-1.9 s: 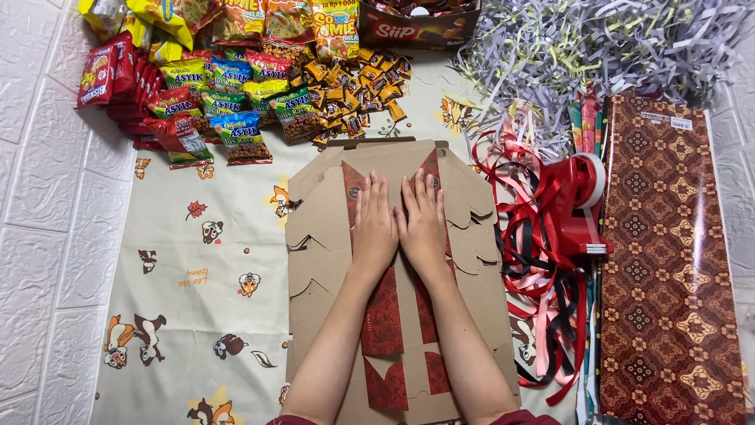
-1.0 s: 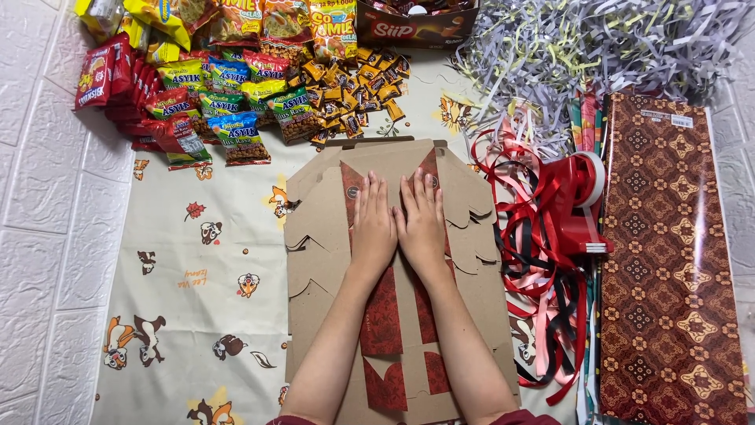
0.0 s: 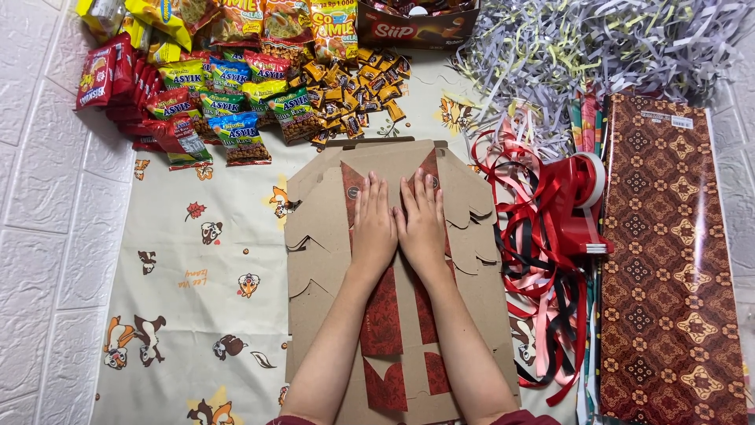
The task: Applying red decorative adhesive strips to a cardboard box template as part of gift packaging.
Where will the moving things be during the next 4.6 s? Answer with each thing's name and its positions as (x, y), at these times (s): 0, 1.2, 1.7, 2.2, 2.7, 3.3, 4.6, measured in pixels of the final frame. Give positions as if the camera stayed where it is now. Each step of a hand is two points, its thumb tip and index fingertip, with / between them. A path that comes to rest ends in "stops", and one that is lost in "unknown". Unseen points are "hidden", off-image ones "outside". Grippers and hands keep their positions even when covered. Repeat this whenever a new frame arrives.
cardboard box template with red patterned flaps: (400, 277) (400, 277) (400, 277) (400, 277) (400, 277) (400, 277) (405, 293)
left hand: (390, 214)/(385, 181) (389, 213)/(385, 181) (389, 213)/(385, 181) (389, 214)/(385, 181) (389, 213)/(385, 181) (362, 207)/(369, 180) (409, 217)/(414, 188)

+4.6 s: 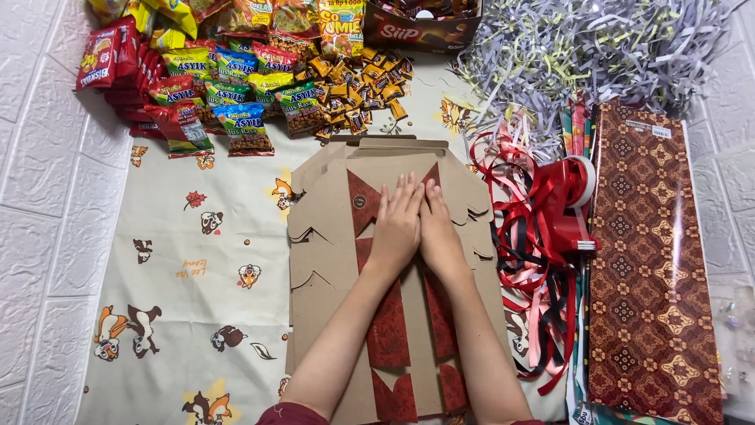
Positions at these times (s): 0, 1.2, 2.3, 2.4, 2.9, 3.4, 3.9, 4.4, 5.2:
left hand: (414, 211)/(421, 183) (416, 227)/(422, 199) (421, 228)/(427, 204) (424, 228)/(430, 205) (439, 226)/(441, 193) (431, 215)/(441, 192) (379, 198)/(373, 174) (378, 201)/(373, 160) (371, 187)/(375, 177)
right hand: (423, 227)/(419, 190) (407, 175)/(392, 158) (402, 184)/(382, 168) (408, 183)/(388, 167) (448, 182)/(455, 154) (446, 176)/(442, 161) (444, 172)/(438, 161) (432, 171)/(426, 166) (433, 175)/(421, 171)

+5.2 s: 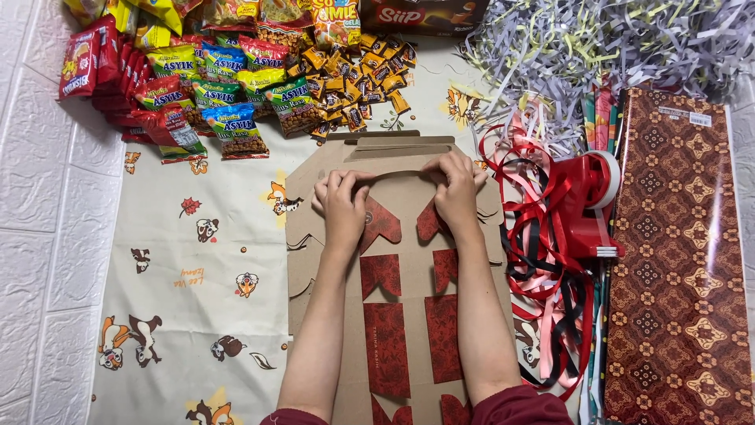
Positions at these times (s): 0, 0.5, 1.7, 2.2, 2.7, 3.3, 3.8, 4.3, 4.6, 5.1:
left hand: (369, 190)/(372, 180) (391, 179)/(395, 169) (383, 180)/(391, 187) (384, 181)/(389, 188) (385, 183)/(390, 188) (381, 181)/(385, 181) (356, 185)/(358, 170) (354, 190)/(357, 187) (352, 199)/(357, 197) (373, 203)/(374, 203)
right hand: (436, 176)/(422, 172) (439, 180)/(414, 171) (432, 192)/(408, 194) (440, 160)/(447, 151) (429, 177)/(444, 164) (403, 175)/(387, 169) (398, 175)/(374, 174) (384, 184)/(378, 196) (387, 188)/(374, 197) (407, 211)/(381, 189)

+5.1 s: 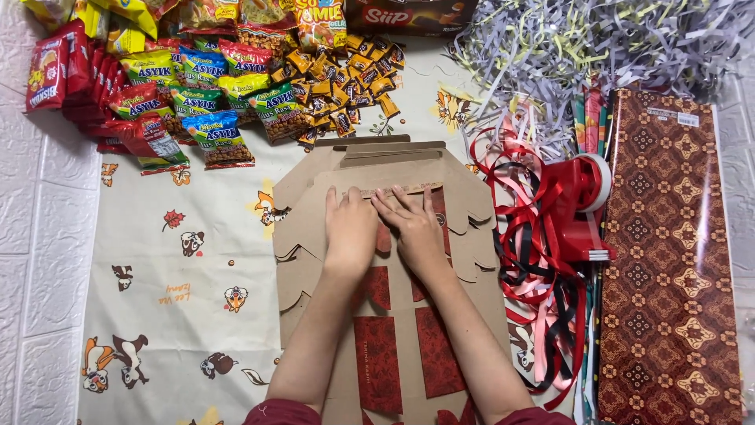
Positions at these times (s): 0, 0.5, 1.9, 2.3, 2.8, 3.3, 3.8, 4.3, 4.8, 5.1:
left hand: (364, 213)/(365, 213) (389, 213)/(393, 194) (402, 214)/(415, 188) (402, 212)/(414, 188) (361, 197)/(377, 168) (356, 207)/(360, 187) (386, 197)/(388, 198) (369, 180)/(375, 170) (405, 192)/(409, 182) (428, 207)/(423, 168)
right hand: (398, 220)/(371, 198) (432, 209)/(404, 204) (462, 207)/(436, 192) (461, 211)/(435, 193) (443, 209)/(423, 177) (427, 202)/(402, 190) (422, 207)/(400, 196) (451, 210)/(434, 179) (453, 208)/(429, 201) (460, 207)/(434, 200)

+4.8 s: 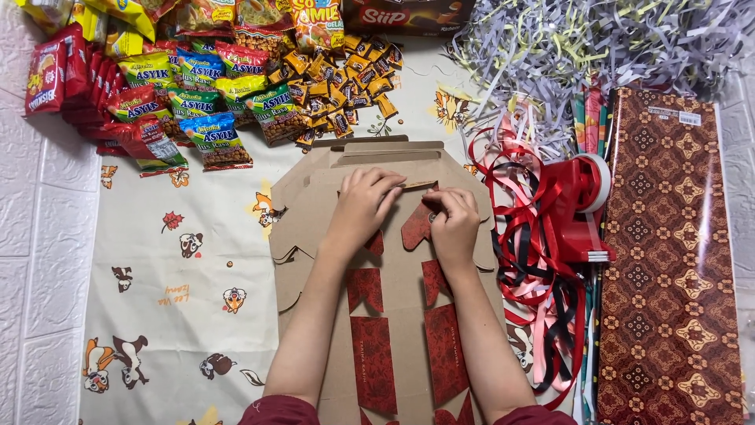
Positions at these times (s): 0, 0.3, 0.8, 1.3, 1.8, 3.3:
left hand: (401, 192)/(406, 182) (425, 207)/(420, 168) (424, 210)/(421, 174) (424, 209)/(420, 174) (425, 208)/(418, 174) (346, 170)/(334, 153)
right hand: (450, 208)/(426, 201) (457, 207)/(431, 200) (461, 196)/(434, 186) (452, 193)/(432, 188) (450, 204)/(426, 193) (398, 208)/(371, 188)

